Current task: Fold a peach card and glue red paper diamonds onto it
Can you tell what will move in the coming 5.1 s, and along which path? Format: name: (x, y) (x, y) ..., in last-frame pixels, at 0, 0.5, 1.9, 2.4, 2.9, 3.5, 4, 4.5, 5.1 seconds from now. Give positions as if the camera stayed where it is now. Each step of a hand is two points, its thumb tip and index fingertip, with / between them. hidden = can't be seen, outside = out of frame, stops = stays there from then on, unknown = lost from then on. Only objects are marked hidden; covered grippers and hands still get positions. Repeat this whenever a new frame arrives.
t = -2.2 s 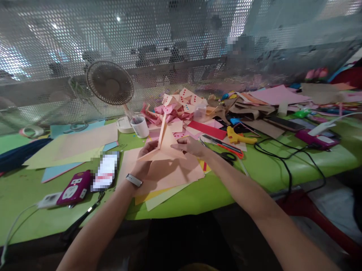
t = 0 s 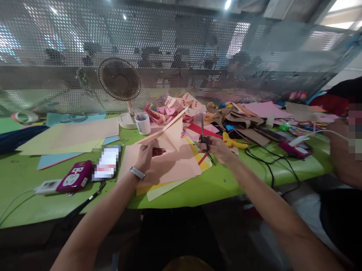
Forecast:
folded peach card: (169, 135) (168, 135) (149, 131) stops
black-handled scissors: (203, 138) (182, 130) (173, 149) stops
left hand: (157, 140)/(159, 147) (160, 139)/(161, 147) (154, 138)/(151, 145) (154, 138)/(153, 145) stops
right hand: (199, 146)/(200, 141) (178, 138)/(185, 132) (172, 156)/(178, 156) stops

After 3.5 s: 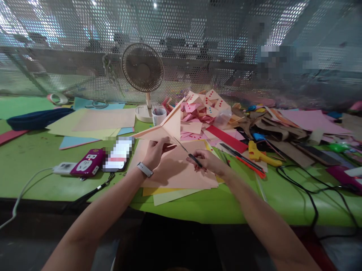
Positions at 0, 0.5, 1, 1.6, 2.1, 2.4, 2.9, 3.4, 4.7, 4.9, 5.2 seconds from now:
folded peach card: (166, 128) (166, 129) (166, 128) (167, 128) (166, 128) (166, 128) (166, 128) (168, 129) (173, 133) stops
left hand: (170, 138)/(169, 143) (170, 137)/(170, 143) (171, 138)/(169, 143) (170, 138)/(170, 143) (170, 137)/(169, 144) (170, 137)/(169, 144) (170, 137)/(168, 144) (173, 140)/(171, 147) (177, 144)/(173, 151) stops

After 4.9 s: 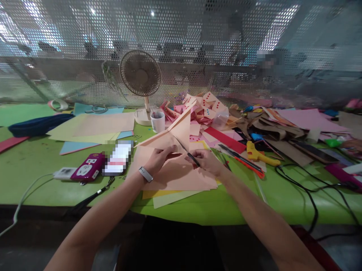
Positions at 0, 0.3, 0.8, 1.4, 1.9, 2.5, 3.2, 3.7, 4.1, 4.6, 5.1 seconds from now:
folded peach card: (172, 136) (172, 137) (174, 139) (175, 140) (175, 139) (175, 138) (163, 136) (174, 138) (173, 149) (174, 159) (175, 162)
black-handled scissors: (188, 154) (188, 153) (188, 153) (188, 152) (188, 153) (189, 153) (205, 153) (236, 164) (236, 167) (237, 170) (237, 170)
left hand: (176, 147)/(171, 155) (176, 148)/(171, 155) (178, 150)/(178, 155) (180, 151)/(182, 155) (178, 151)/(182, 154) (178, 151)/(181, 154) (167, 141)/(170, 142) (172, 141)/(174, 143) (170, 153)/(171, 156) (165, 168)/(156, 181) (169, 157)/(172, 156)
right hand: (185, 159)/(188, 161) (185, 159)/(191, 162) (184, 159)/(191, 162) (184, 158)/(192, 161) (185, 158)/(192, 161) (185, 159)/(193, 161) (199, 157)/(207, 159) (239, 171)/(247, 171) (226, 158)/(224, 146) (187, 166)/(185, 167) (182, 160)/(184, 163)

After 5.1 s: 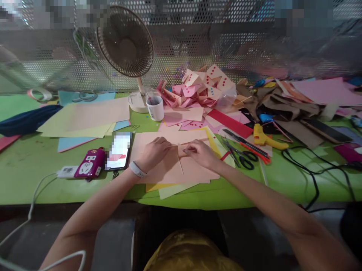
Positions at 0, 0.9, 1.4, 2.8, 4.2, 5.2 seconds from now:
left hand: (171, 148)/(173, 146) (171, 152)/(175, 149) (169, 156)/(174, 151) (173, 159)/(178, 152) (177, 163)/(182, 157) (176, 164)/(179, 162)
right hand: (184, 150)/(186, 153) (183, 147)/(187, 153) (184, 146)/(186, 152) (182, 146)/(184, 150) (180, 171)/(178, 151) (183, 155)/(192, 156)

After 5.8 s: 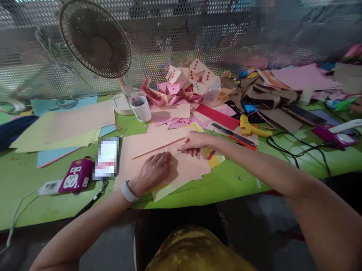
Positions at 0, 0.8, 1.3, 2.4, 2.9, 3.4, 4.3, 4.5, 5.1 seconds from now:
left hand: (168, 167)/(171, 163) (173, 157)/(161, 169) (159, 160)/(161, 145) (161, 164)/(162, 146) (156, 166)/(168, 158) (157, 165)/(169, 156) (157, 165)/(169, 157) (157, 165)/(170, 157) (161, 168)/(168, 157)
right hand: (178, 153)/(187, 154) (176, 156)/(186, 155) (176, 164)/(186, 162) (167, 156)/(170, 156) (172, 151)/(174, 152) stops

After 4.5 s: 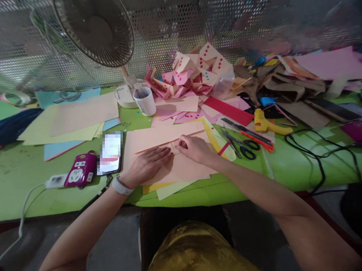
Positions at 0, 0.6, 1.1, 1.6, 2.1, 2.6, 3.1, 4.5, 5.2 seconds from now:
left hand: (162, 161)/(175, 154) (166, 165)/(174, 154) (167, 167)/(174, 155) (170, 169)/(173, 155) (168, 171)/(172, 158) (150, 166)/(149, 161) (178, 157)/(168, 167) (166, 143)/(161, 141) (165, 146)/(163, 147)
right hand: (178, 147)/(180, 147) (178, 147)/(180, 147) (178, 148)/(180, 147) (174, 153)/(182, 157) (173, 157)/(182, 157) (175, 158)/(182, 157) (174, 159)/(180, 159) (180, 150)/(183, 146) (179, 146)/(183, 145)

